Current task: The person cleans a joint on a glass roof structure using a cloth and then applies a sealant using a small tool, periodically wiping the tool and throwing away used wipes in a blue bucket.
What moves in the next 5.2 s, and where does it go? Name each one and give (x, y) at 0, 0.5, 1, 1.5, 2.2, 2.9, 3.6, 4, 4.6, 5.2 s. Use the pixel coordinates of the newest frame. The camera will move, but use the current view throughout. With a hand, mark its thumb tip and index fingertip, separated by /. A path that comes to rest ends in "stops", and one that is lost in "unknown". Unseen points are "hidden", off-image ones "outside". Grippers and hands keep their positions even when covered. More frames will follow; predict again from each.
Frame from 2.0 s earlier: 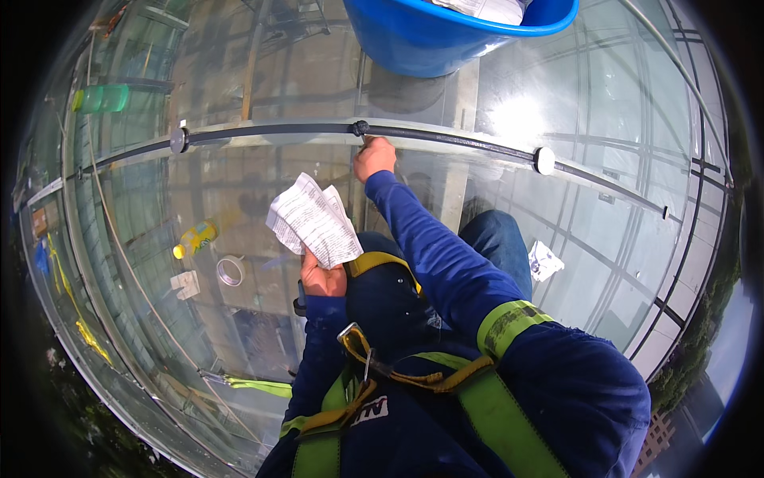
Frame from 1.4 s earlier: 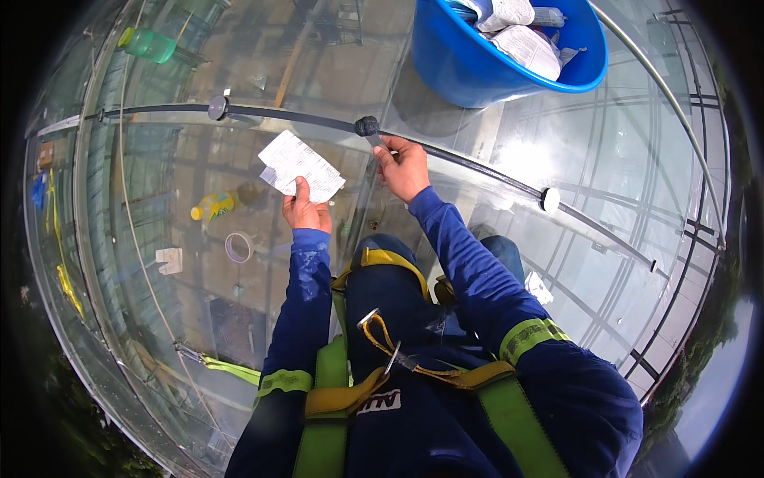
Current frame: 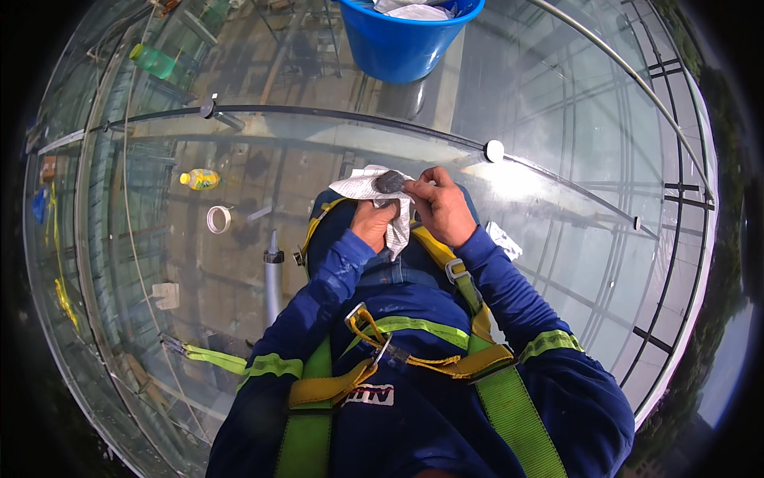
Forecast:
small flat metal spatula: (400, 185) (405, 201) (442, 159) (519, 120) (483, 116) (477, 114) outside outside (490, 157) (370, 215)
piece of newspaper with printed text: (375, 198) (371, 188) (401, 123) (391, 50) (416, 159) (444, 142) (369, 151) (352, 132) (406, 183) (305, 247)
small newspaper scrap smeared with sealant: hidden hidden hidden hidden (451, 129) (471, 115) outside hidden hidden hidden
left hand: (401, 200)/(396, 181) (389, 192)/(390, 183) (415, 127)/(417, 120) (403, 58)/(404, 37) (423, 143)/(432, 128) (456, 140)/(451, 120) (364, 144)/(366, 127) (342, 125)/(335, 107) (388, 210)/(366, 171) (290, 263)/(303, 227)
right hand: (415, 197)/(409, 185) (415, 210)/(413, 203) (453, 172)/(453, 174) (508, 137)/(504, 127) (475, 139)/(471, 122) (481, 125)/(482, 114) outside outside (445, 178)/(460, 134) (376, 248)/(371, 230)

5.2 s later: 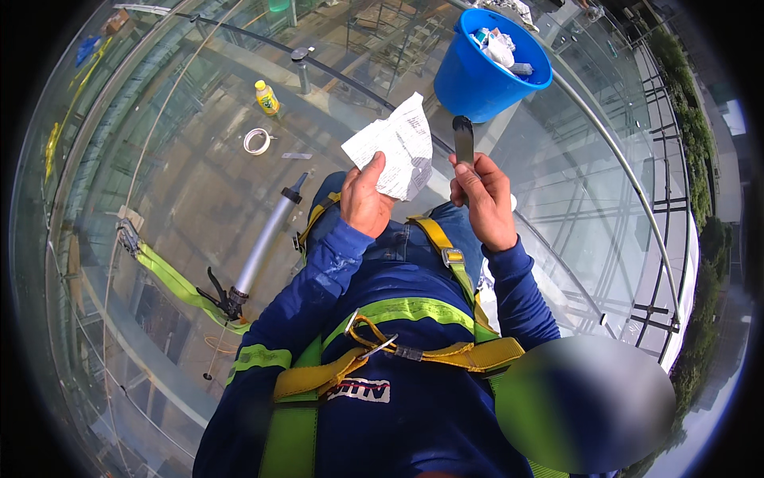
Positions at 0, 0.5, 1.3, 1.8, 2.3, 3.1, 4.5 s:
small flat metal spatula: (464, 145) (423, 200) (404, 177) (404, 138) (334, 51) (312, 52) (410, 108)
piece of newspaper with printed text: (393, 151) (424, 152) (392, 152) (383, 133) (369, 148) (372, 155) (365, 153)
left hand: (378, 152)/(395, 139) (419, 175)/(429, 175) (394, 159)/(400, 157) (387, 137)/(391, 136) (370, 152)/(370, 155) stops
right hand: (458, 167)/(453, 161) (418, 197)/(415, 194) (408, 181)/(403, 181) (415, 140)/(412, 143) (349, 51)/(335, 51) (319, 54)/(318, 56) (418, 112)/(417, 114)

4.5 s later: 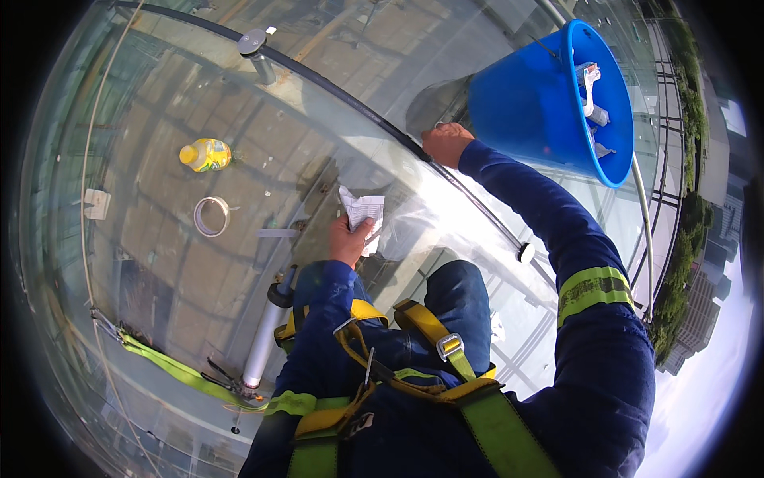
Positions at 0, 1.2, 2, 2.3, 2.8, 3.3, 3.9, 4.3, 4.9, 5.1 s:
small flat metal spatula: (425, 139) (515, 365) (531, 354) (545, 326) (530, 289) (543, 266) (549, 281) (556, 278) (579, 275) (566, 271)
piece of newspaper with printed text: (363, 215) (529, 342) (543, 313) (656, 268) hidden hidden hidden hidden hidden hidden
piece of newspaper with a dark photo: hidden hidden hidden hidden hidden (589, 92) (570, 84) (600, 97) (626, 113) (544, 242)
left hand: (371, 220)/(369, 214) (523, 357)/(528, 344) (540, 326)/(537, 319) (637, 285)/(640, 273) unknown
right hand: (438, 150)/(435, 149) (515, 371)/(510, 361) (529, 366)/(524, 353) (543, 344)/(538, 333) (532, 305)/(527, 298) (544, 282)/(540, 277) (550, 294)/(547, 289) (554, 293)/(552, 289) (576, 289)/(573, 285) (565, 289)/(561, 281)

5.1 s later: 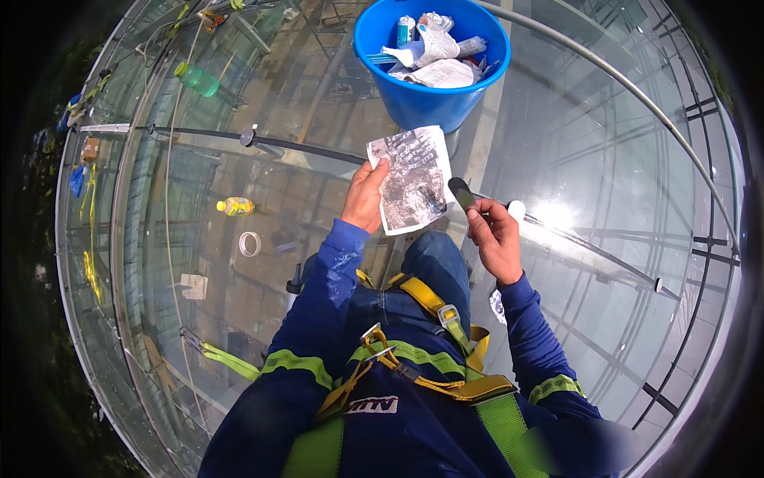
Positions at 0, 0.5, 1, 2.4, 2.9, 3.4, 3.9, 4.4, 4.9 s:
small flat metal spatula: (464, 197) (381, 274) (378, 273) (304, 127) (259, 135) (259, 136) (277, 141) (303, 146) (346, 155)
piece of newspaper with a dark photo: (412, 179) (365, 242) (357, 248) (306, 197) (325, 200) (325, 203) (324, 199) (322, 198) (318, 197)
left hand: (384, 162)/(395, 154) (380, 270)/(381, 256) (367, 260)/(370, 255) (309, 203)/(308, 202) (325, 206)/(321, 209) (329, 208)/(321, 208) (326, 207)/(319, 207) (323, 206)/(316, 207) (319, 204)/(313, 205)
right hand: (471, 215)/(470, 210) (381, 274)/(379, 267) (385, 279)/(386, 273) (314, 130)/(307, 122) (266, 132)/(262, 134) (263, 135)/(263, 135) (278, 137)/(279, 138) (308, 145)/(309, 146) (352, 155)/(353, 154)

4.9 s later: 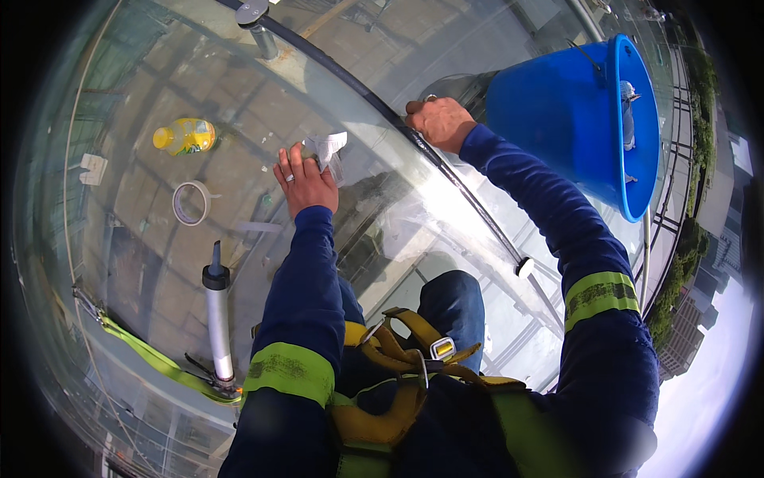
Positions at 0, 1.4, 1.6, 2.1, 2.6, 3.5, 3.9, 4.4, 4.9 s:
small flat metal spatula: (408, 121) (505, 240) (512, 250) (532, 268) (533, 343) (524, 310) (517, 268) (503, 247) (475, 256)
piece of newspaper with a dark photo: (326, 155) (310, 152) (310, 151) (340, 173) (551, 345) (431, 205) (346, 243) (341, 242) (416, 246)
left hand: (324, 166)/(312, 164) (313, 158)/(296, 159) (315, 157)/(298, 154) (341, 186)/(339, 181) (528, 367)/(545, 346) (429, 223)/(421, 209) (348, 257)/(344, 249) (343, 258)/(339, 249) (415, 257)/(416, 240)
right hand: (420, 128)/(417, 125) (517, 247)/(512, 243) (521, 257)/(517, 255) (541, 281)/(539, 272) (532, 350)/(534, 338) (521, 319)/(524, 313) (511, 274)/(515, 267) (497, 250)/(493, 249) (476, 275)/(477, 258)

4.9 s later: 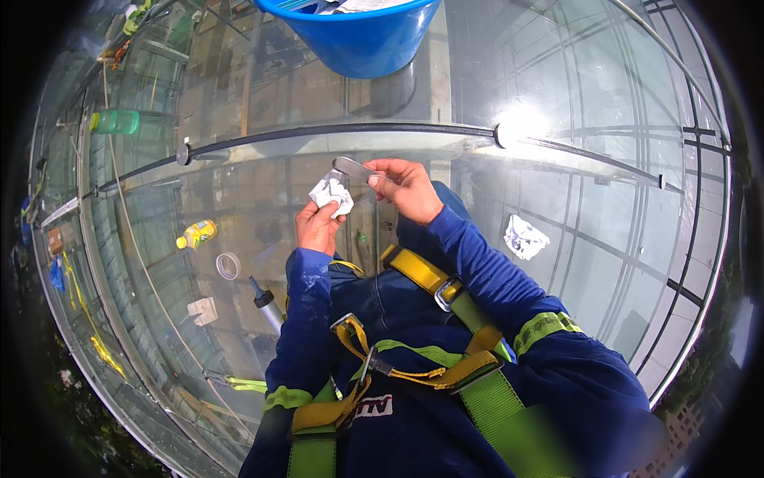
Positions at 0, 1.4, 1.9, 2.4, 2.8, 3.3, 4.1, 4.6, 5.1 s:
small flat metal spatula: (355, 170) (376, 195) (383, 207) (411, 175) (491, 150) (501, 145) (496, 139) (491, 138) (487, 136)
piece of newspaper with a dark photo: (331, 195) (355, 180) hidden hidden hidden hidden hidden hidden hidden
left hand: (333, 203)/(331, 191) (354, 184)/(357, 184) unknown
right hand: (370, 181)/(364, 169) (377, 202)/(374, 198) (396, 217)/(397, 215) (412, 190)/(411, 186) (487, 162)/(489, 156) (509, 159)/(504, 150) (505, 152)/(497, 145) (498, 151)/(490, 143) (491, 148)/(488, 145)

